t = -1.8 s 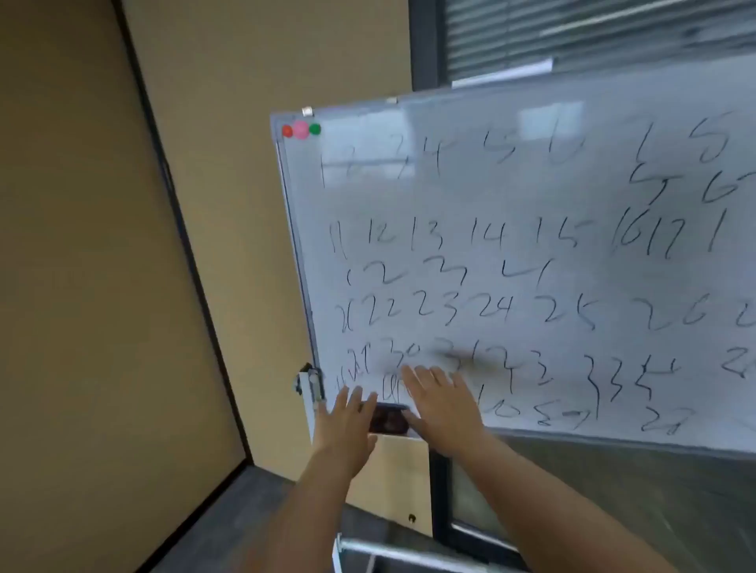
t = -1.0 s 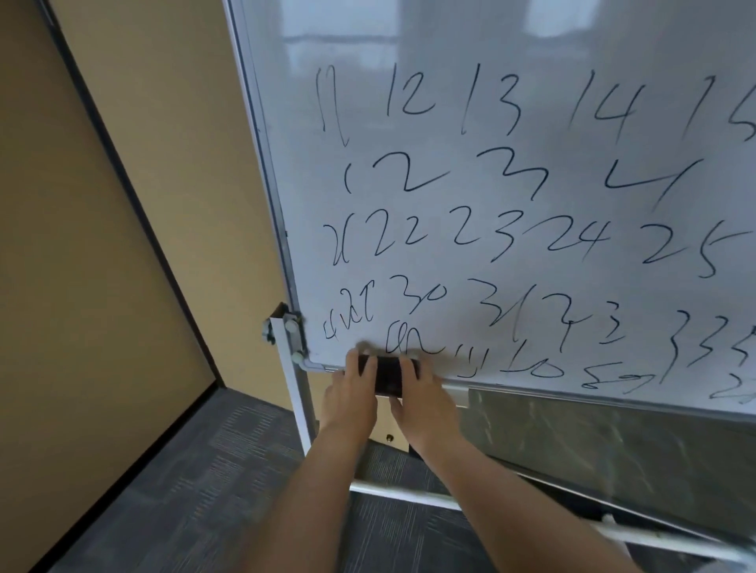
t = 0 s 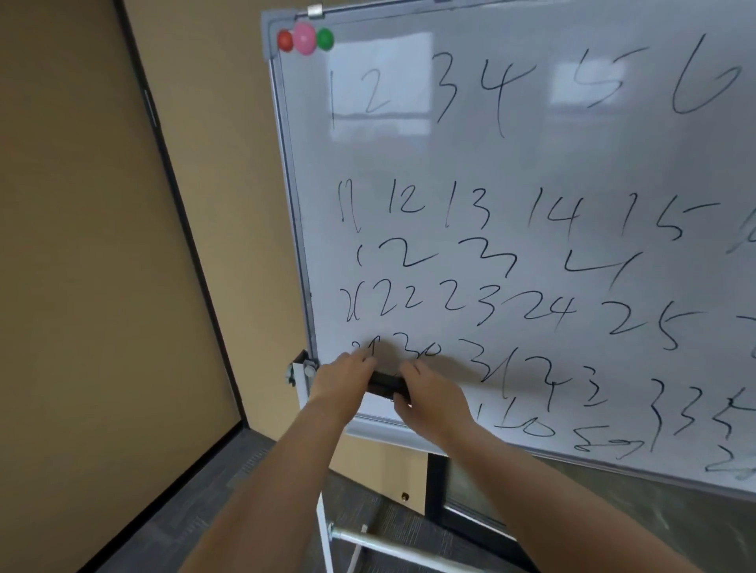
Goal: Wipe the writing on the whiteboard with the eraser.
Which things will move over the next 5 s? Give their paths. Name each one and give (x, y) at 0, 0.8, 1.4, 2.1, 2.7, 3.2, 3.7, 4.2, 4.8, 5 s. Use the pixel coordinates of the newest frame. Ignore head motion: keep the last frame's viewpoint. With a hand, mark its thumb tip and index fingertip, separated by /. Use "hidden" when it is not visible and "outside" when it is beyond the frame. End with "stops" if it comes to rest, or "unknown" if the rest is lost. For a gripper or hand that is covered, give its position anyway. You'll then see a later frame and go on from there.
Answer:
dark gray whiteboard eraser: (385, 385) (349, 276) (374, 150) (358, 68) (351, 119) (342, 122) (375, 107) (403, 83) (448, 61) (440, 65)
left hand: (353, 374)/(366, 363) (313, 300)/(340, 258) (305, 130)/(323, 74) (322, 20)/(327, 3) (324, 30)/(329, 7) (325, 29)/outside (339, 57)/(349, 1) (347, 76)/(361, 29) (353, 81)/(368, 35) (381, 72)/(404, 23)
right hand: (395, 386)/(399, 372) (349, 291)/(358, 262) (385, 182)/(381, 133) (368, 87)/(359, 43) (367, 129)/(343, 94) (356, 131)/(334, 103) (383, 127)/(373, 86) (409, 105)/(405, 58) (450, 85)/(452, 32) (447, 88)/(444, 39)

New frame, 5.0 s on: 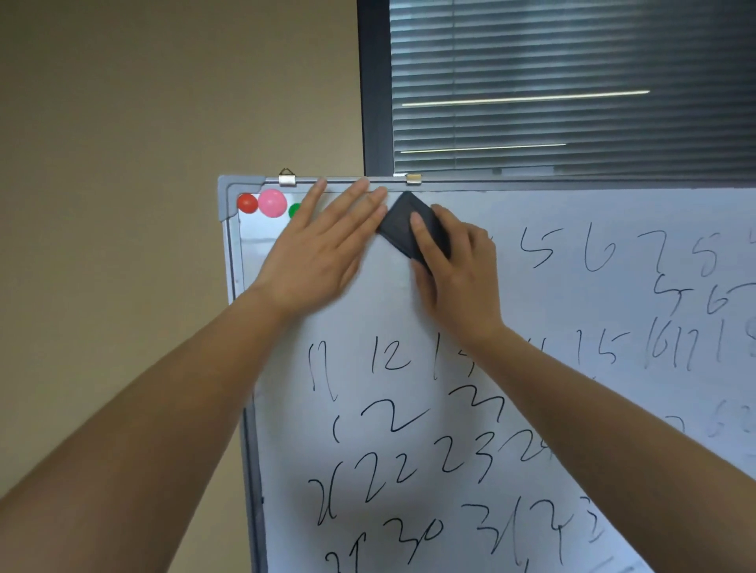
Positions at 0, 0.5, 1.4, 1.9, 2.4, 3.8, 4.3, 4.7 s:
dark gray whiteboard eraser: (417, 232) (444, 262) (460, 282) (447, 248) (453, 285) (589, 192) (571, 219) (523, 281)
left hand: (358, 235)/(377, 196) (382, 250)/(391, 207) (379, 250)/(377, 200) (377, 251)/(377, 201) (385, 245)/(396, 202) (481, 238)/(488, 202) (493, 241)/(502, 204) (493, 242)/(500, 205)
right hand: (420, 249)/(420, 212) (450, 272)/(437, 241) (469, 289)/(446, 268) (458, 262)/(437, 232) (471, 292)/(447, 269) (587, 205)/(591, 165) (575, 235)/(568, 203) (533, 292)/(520, 267)

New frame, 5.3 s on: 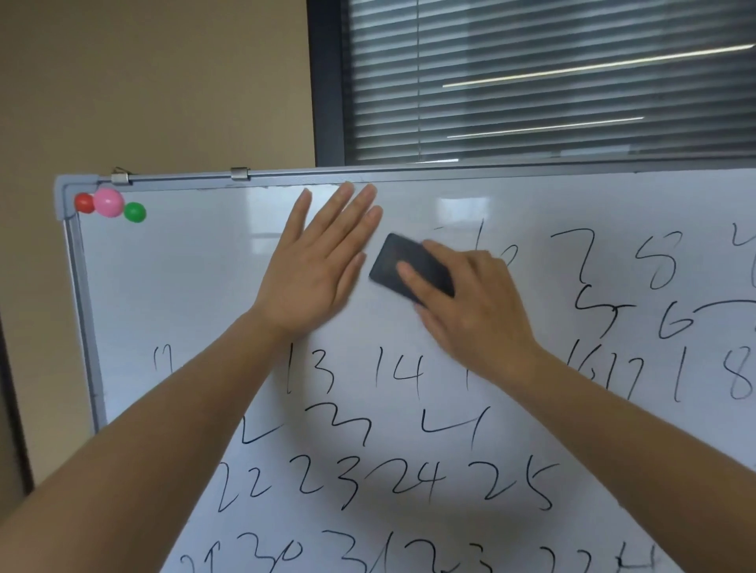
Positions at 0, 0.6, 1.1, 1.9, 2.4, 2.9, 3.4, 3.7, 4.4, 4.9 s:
dark gray whiteboard eraser: (413, 272) (451, 257) (560, 201) (475, 294) (508, 272) (490, 285) (514, 282) (503, 244) (576, 244) (563, 275)
left hand: (359, 244)/(372, 201) (357, 245)/(370, 202) (419, 216)/(440, 172) (435, 239)/(450, 189) (431, 237)/(446, 190) (430, 238)/(443, 191) (432, 237)/(445, 191) (427, 238)/(441, 193) (478, 240)/(492, 198) (518, 246)/(531, 201)
right hand: (421, 285)/(409, 255) (449, 273)/(447, 238) (545, 216)/(586, 161) (479, 306)/(463, 279) (509, 285)/(507, 250) (497, 299)/(484, 266) (518, 294)/(507, 261) (504, 261)/(499, 225) (577, 264)/(571, 227) (576, 294)/(557, 261)

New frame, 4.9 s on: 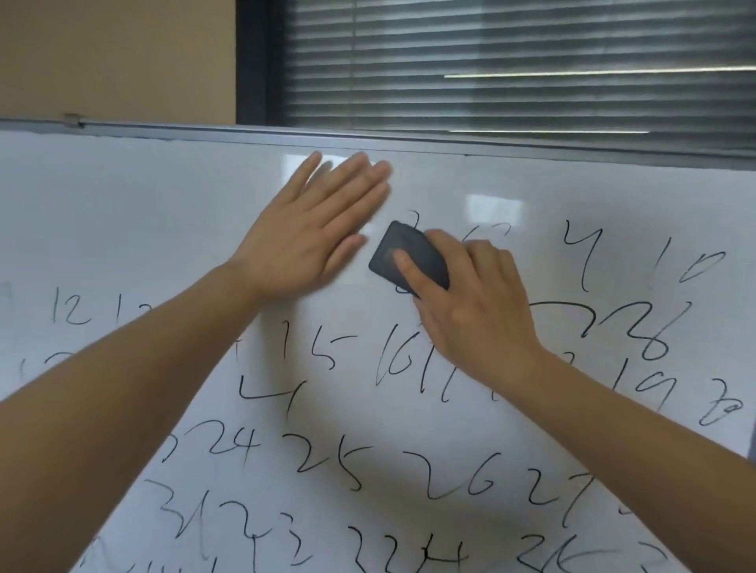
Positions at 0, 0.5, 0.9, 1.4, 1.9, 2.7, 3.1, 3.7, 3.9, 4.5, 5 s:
dark gray whiteboard eraser: (413, 261) (439, 222) (427, 285) (451, 247) (440, 285) (490, 256) (482, 303) (501, 310) (509, 313) (624, 224) (606, 257)
left hand: (363, 223)/(381, 174) (364, 222)/(377, 169) (365, 223)/(378, 170) (365, 223)/(378, 170) (426, 216)/(449, 166) (425, 218)/(449, 171) (420, 217)/(444, 172) (443, 214)/(471, 175) (500, 214)/(529, 175) (512, 220)/(537, 180) (511, 219)/(538, 179)
right hand: (427, 284)/(407, 244) (454, 240)/(431, 208) (450, 296)/(420, 270) (461, 270)/(448, 232) (452, 299)/(437, 266) (488, 275)/(490, 232) (483, 317)/(481, 277) (502, 327)/(499, 286) (502, 331)/(506, 283) (608, 244)/(620, 198) (610, 277)/(600, 237)

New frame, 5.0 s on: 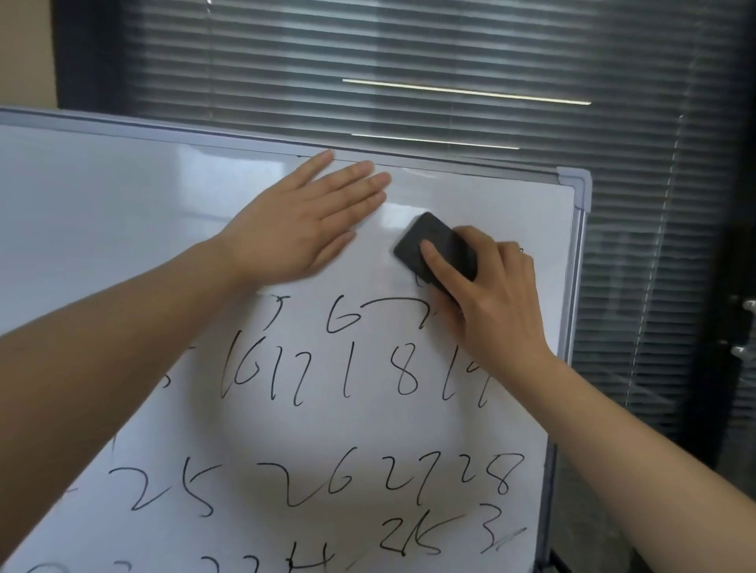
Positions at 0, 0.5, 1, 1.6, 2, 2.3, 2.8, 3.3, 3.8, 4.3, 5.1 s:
dark gray whiteboard eraser: (437, 255) (448, 290) (446, 274) (508, 258) (533, 258) (477, 293) (451, 286) (553, 256) (382, 260) outside outside
left hand: (354, 220)/(377, 183) (352, 220)/(377, 183) (353, 220)/(376, 183) (351, 221)/(374, 183) (356, 222)/(378, 185) (344, 221)/(367, 184) (344, 221)/(367, 184) (348, 220)/(371, 184) (201, 255)/(233, 219) outside outside
right hand: (443, 274)/(431, 238) (464, 308)/(438, 278) (462, 293)/(441, 260) (493, 274)/(506, 233) (522, 280)/(528, 239) (481, 313)/(476, 277) (457, 307)/(453, 264) (540, 258)/(569, 219) (386, 253)/(415, 219) outside outside

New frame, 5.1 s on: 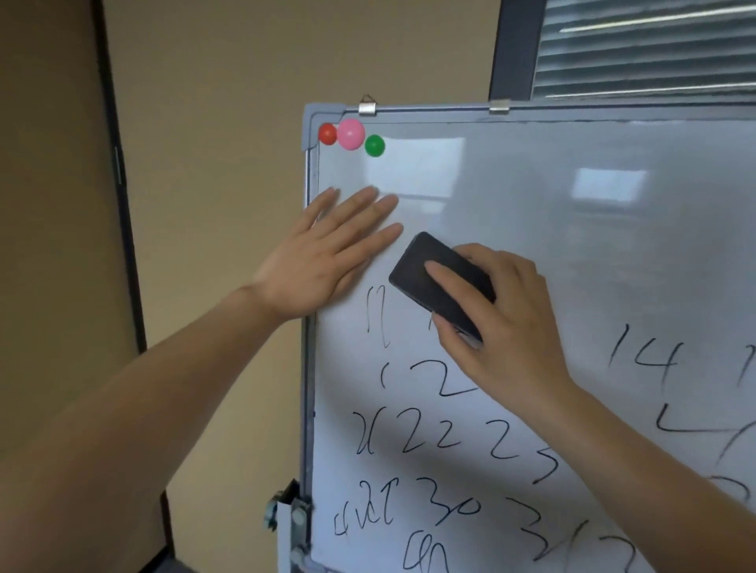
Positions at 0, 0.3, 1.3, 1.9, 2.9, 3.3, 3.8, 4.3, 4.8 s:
dark gray whiteboard eraser: (444, 284) (415, 284) (416, 348) (424, 289) (451, 330) (460, 352) (462, 344) (519, 349) (497, 351)
left hand: (366, 245)/(393, 214) (384, 223)/(416, 193) (391, 227)/(419, 192) (389, 231)/(416, 195) (440, 228)/(471, 195) (438, 230)/(468, 196) (442, 233)/(469, 198) (455, 229)/(483, 195) (491, 235)/(522, 201)
right hand: (443, 303)/(440, 257) (431, 293)/(408, 266) (437, 349)/(409, 331) (451, 296)/(420, 276) (456, 347)/(447, 308) (455, 369)/(455, 327) (462, 361)/(458, 325) (511, 370)/(518, 325) (508, 367)/(488, 331)

